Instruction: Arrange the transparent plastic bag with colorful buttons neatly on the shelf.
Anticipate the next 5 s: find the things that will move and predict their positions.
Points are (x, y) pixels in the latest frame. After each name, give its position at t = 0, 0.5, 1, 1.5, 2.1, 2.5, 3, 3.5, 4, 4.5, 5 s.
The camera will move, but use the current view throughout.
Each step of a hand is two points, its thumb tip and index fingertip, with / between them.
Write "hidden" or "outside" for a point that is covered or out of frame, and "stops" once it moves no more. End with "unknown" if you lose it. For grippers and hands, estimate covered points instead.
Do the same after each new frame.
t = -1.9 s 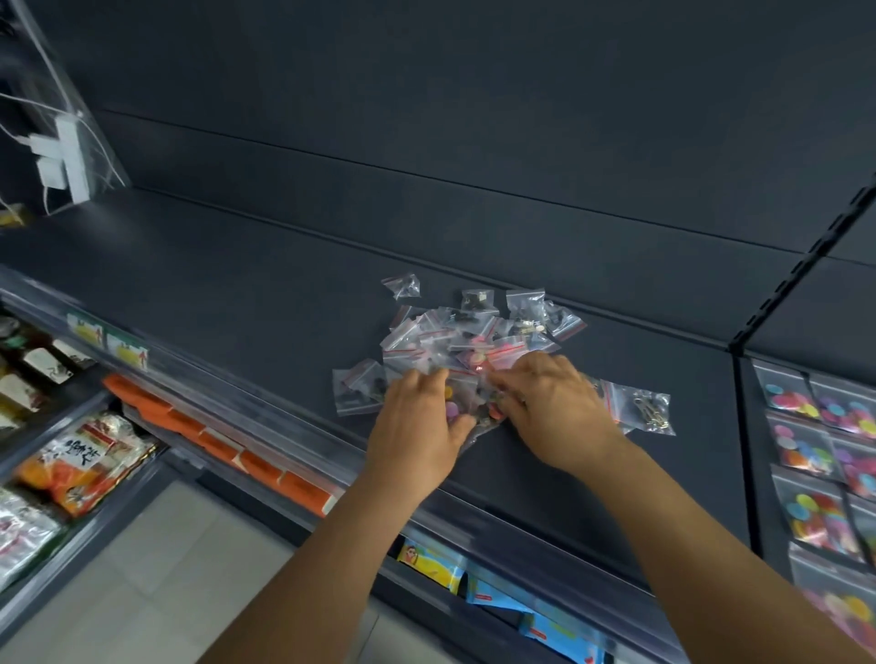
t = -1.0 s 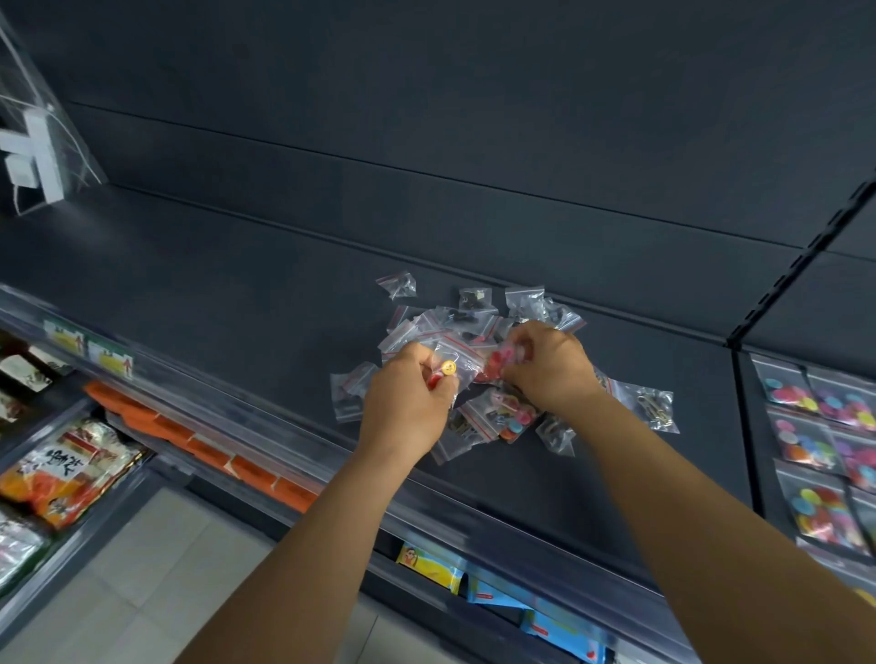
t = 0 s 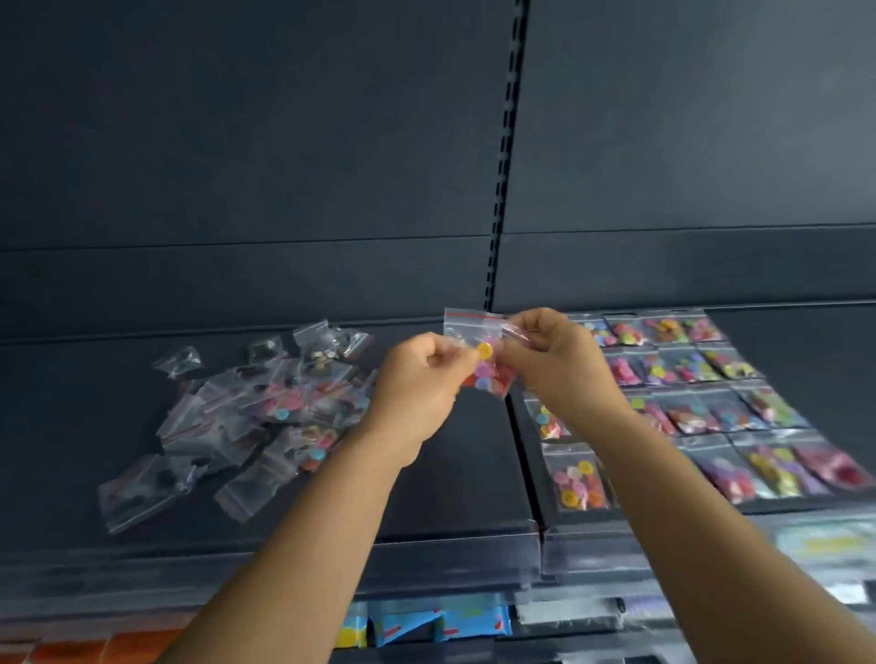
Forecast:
clear bag of colorful buttons: (476, 353) (695, 322) (761, 314) (743, 328) stops
clear bag of colorful buttons: (506, 359) (735, 313) (799, 315) (759, 331) (766, 321) (764, 324) (771, 326) stops
clear bag of colorful buttons: hidden (395, 404) (395, 404) (395, 404) (395, 404) (395, 404) (395, 404) (395, 404) (395, 404) (393, 412) (411, 415)
left hand: (478, 348)/(478, 359) (697, 322)/(702, 323) (765, 308)/(752, 305) (732, 317)/(723, 295) (737, 340)/(746, 322) (746, 340)/(746, 318) (710, 344)/(684, 292) (508, 406)/(479, 354) (384, 436)/(366, 387) (359, 401)/(345, 379) (367, 401)/(353, 394)
right hand: (491, 344)/(500, 338) (718, 324)/(721, 332) (804, 308)/(800, 316) (769, 321)/(775, 304) (781, 324)/(767, 332) (785, 325)/(766, 331) (722, 352)/(702, 301) (505, 411)/(492, 350) (406, 418)/(393, 381) (389, 408)/(402, 389) (411, 411)/(421, 410)

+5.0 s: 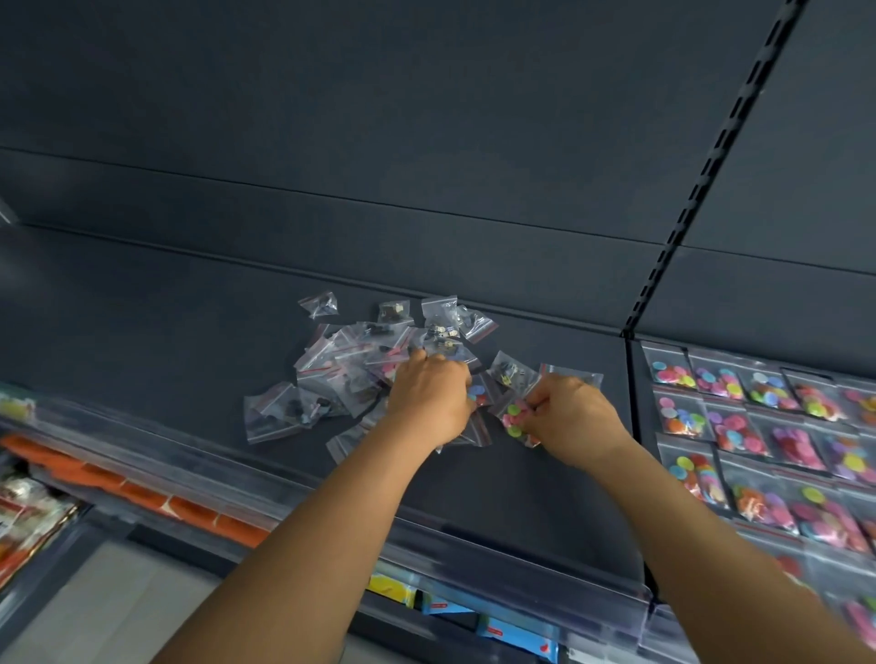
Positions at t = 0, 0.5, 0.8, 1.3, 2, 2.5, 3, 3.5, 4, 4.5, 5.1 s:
clear bag of colorful buttons: (478, 392) (481, 407) (507, 381) (670, 388) outside outside outside outside outside outside hidden
clear bag of colorful buttons: (517, 418) (521, 436) (550, 419) (751, 414) outside outside outside outside outside outside hidden
left hand: (477, 390)/(464, 378) (482, 413)/(462, 403) (503, 395)/(488, 388) (678, 397)/(647, 405) outside outside outside outside outside outside/(865, 394) (538, 446)/(522, 381)
right hand: (520, 414)/(530, 415) (519, 435)/(529, 434) (538, 419)/(549, 412) (729, 400)/(746, 403) outside outside outside outside outside outside (546, 448)/(552, 386)

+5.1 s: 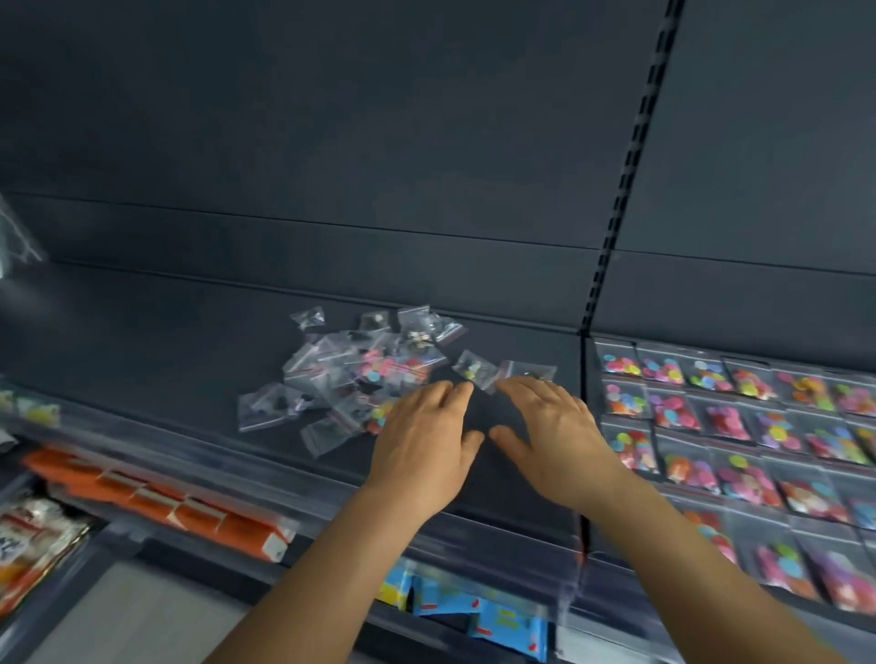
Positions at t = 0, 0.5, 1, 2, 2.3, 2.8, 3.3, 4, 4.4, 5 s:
clear bag of colorful buttons: (375, 366) (375, 366) (399, 376) (382, 351) (358, 351) (353, 377) (373, 377) (628, 383) outside outside
clear bag of colorful buttons: (413, 367) (421, 370) (430, 373) (413, 375) (400, 382) (401, 380) (413, 367) (679, 374) outside outside
left hand: (482, 421)/(469, 368) (384, 392)/(379, 358) (398, 389)/(406, 366) (384, 352)/(367, 361) (356, 354)/(339, 371) (343, 368)/(329, 388) (361, 365)/(358, 378) (644, 367)/(642, 370) outside outside
right hand: (488, 423)/(496, 371) (406, 401)/(394, 358) (441, 370)/(442, 383) (406, 368)/(430, 361) (401, 382)/(397, 375) (419, 378)/(418, 368) (423, 368)/(436, 375) (667, 365)/(666, 384) outside outside

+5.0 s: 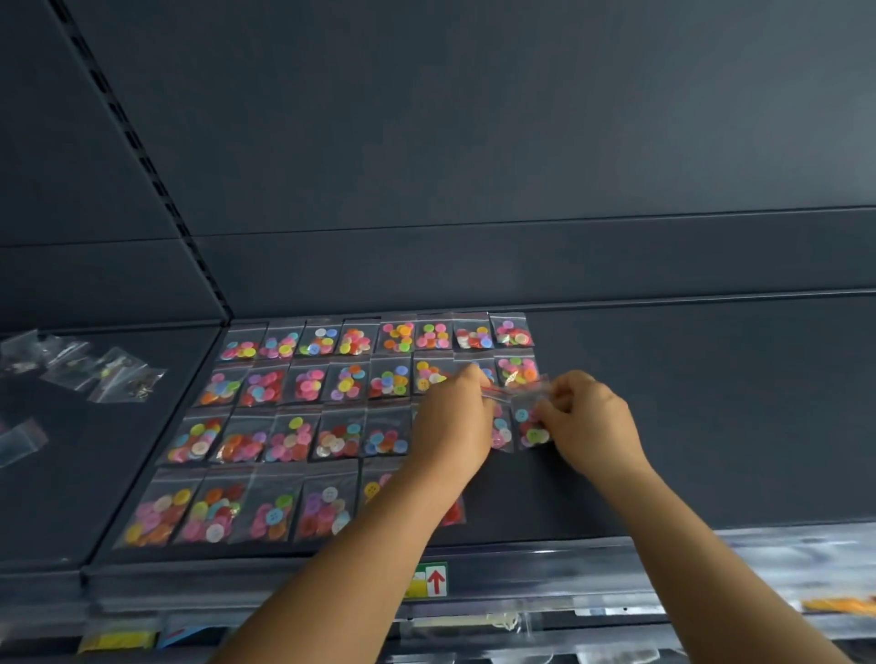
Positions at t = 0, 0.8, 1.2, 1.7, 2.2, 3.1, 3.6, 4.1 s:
clear bag of colorful buttons: outside outside outside outside outside outside outside (23, 404)
clear bag of colorful buttons: outside outside outside outside outside outside outside (31, 387)
left hand: (487, 390)/(483, 381) (489, 429)/(494, 413) (451, 427)/(440, 367) (189, 436)/(174, 377) outside outside outside (18, 418)/(16, 398)
right hand: (540, 400)/(550, 395) (530, 423)/(516, 407) (461, 426)/(462, 366) (186, 442)/(207, 373) outside outside/(15, 402) outside (49, 410)/(70, 388)

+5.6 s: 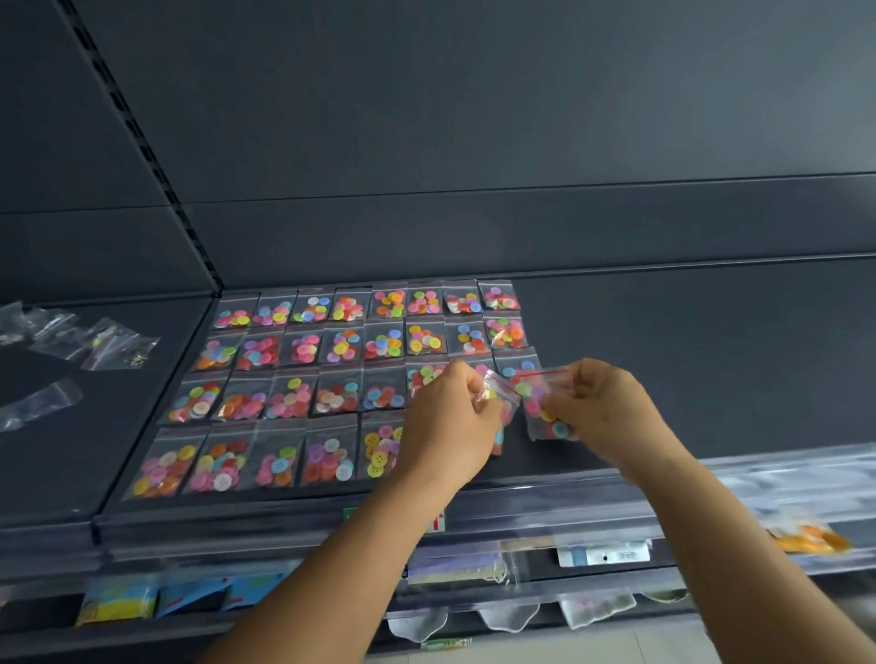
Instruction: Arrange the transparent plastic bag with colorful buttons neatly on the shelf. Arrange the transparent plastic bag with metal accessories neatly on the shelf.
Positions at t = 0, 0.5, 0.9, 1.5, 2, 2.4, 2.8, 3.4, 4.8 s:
clear bag of colorful buttons: (495, 401) (495, 439) (499, 441) hidden hidden hidden (487, 440) stops
clear bag of colorful buttons: (546, 405) (533, 432) stops
clear bag of metal accessories: outside outside outside outside outside outside outside outside (58, 372)
clear bag of metal accessories: (38, 404) (38, 404) (38, 404) (38, 404) (38, 404) (38, 404) (38, 404) (42, 410) (128, 356)
left hand: (493, 392)/(483, 389) (497, 412)/(490, 387) (498, 432)/(497, 409) (440, 448)/(442, 424) (452, 455)/(440, 429) (387, 429)/(370, 369) (167, 413)/(142, 351) outside (58, 376)/(64, 378)
right hand: (544, 398)/(547, 393) (521, 411)/(532, 374) (529, 433)/(513, 416) (447, 438)/(434, 426) (441, 441)/(440, 440) (377, 429)/(374, 364) (179, 422)/(179, 356) outside (81, 359)/(107, 336)

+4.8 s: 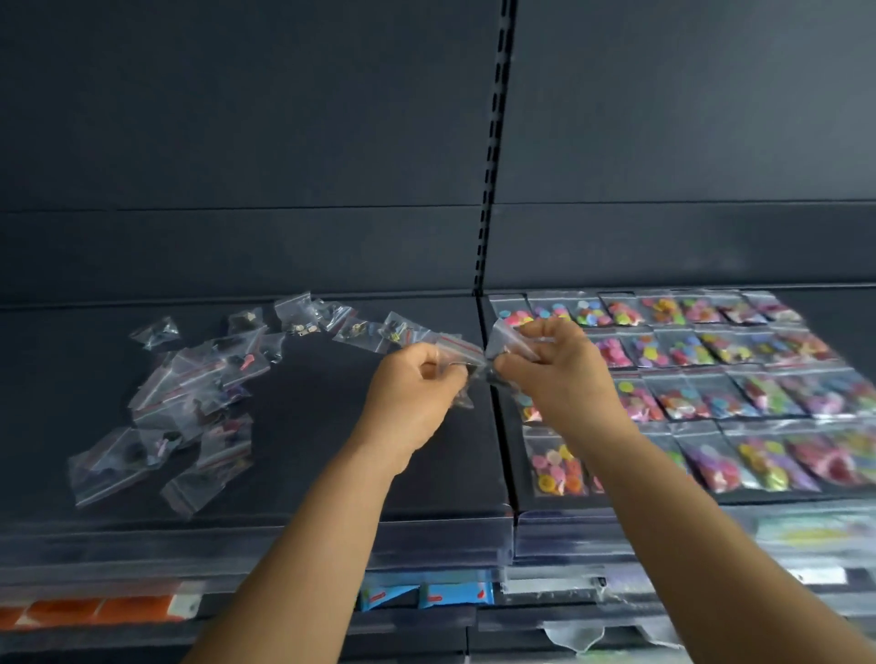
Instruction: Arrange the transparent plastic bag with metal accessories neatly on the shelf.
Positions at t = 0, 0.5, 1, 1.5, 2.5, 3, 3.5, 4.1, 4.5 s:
clear bag of metal accessories: (461, 364) (814, 359) outside outside outside outside outside outside hidden
clear bag of metal accessories: (508, 352) (832, 359) outside outside outside outside outside outside hidden
left hand: (460, 368)/(463, 370) (769, 352)/(769, 356) outside outside outside/(873, 290) outside outside (774, 378)/(735, 318) (586, 468)/(533, 401)
right hand: (497, 353)/(516, 331) (809, 365)/(826, 360) outside outside outside outside outside (792, 375)/(758, 313) (606, 473)/(572, 396)

